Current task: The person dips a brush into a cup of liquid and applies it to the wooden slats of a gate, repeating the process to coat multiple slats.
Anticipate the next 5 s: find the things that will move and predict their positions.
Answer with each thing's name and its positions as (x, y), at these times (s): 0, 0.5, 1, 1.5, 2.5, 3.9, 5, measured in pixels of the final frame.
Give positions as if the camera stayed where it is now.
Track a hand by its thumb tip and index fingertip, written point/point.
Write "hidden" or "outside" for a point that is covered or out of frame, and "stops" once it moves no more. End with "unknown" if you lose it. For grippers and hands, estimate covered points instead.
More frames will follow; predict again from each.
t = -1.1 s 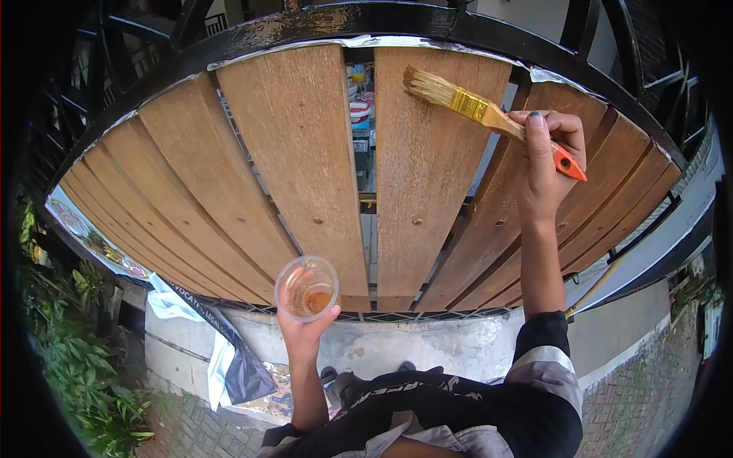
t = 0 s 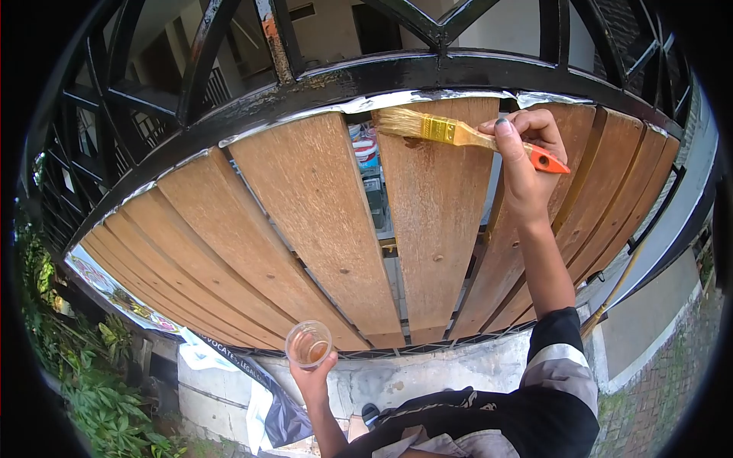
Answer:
paintbrush with orange-tipped handle: (467, 135) (490, 135) (524, 137) (547, 140) (563, 166) (512, 225) (422, 213)
clear plastic cup: (309, 345) (306, 332) (314, 321) (324, 322) (315, 329) (295, 338) (246, 344)
left hand: (335, 356)/(302, 334) (333, 342)/(300, 321) (339, 334)/(307, 309) (348, 338)/(320, 311) (340, 345)/(309, 315) (318, 356)/(291, 325) (263, 360)/(243, 332)
right hand: (500, 126)/(510, 133) (520, 129)/(531, 132) (553, 131)/(564, 139) (573, 137)/(582, 144) (580, 166)/(593, 173) (521, 230)/(528, 235) (428, 219)/(438, 233)

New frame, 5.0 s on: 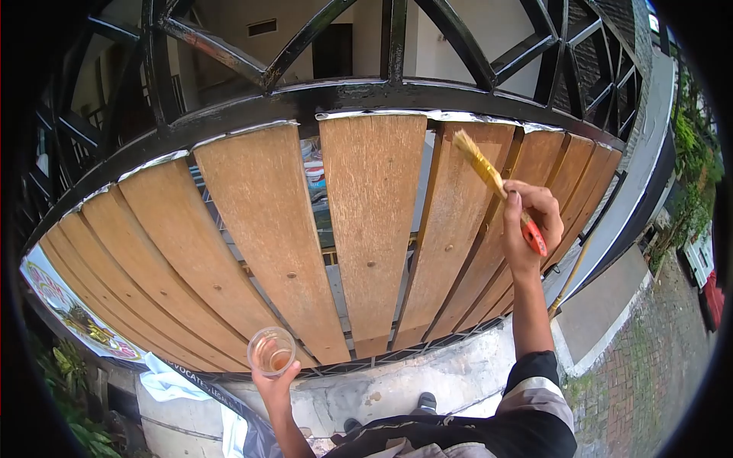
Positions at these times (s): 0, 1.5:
paintbrush with orange-tipped handle: (500, 189) (441, 287)
clear plastic cup: (271, 352) (240, 344)
left hand: (298, 365)/(264, 340) (264, 357)/(232, 330)
right hand: (503, 193)/(513, 200) (447, 281)/(453, 284)

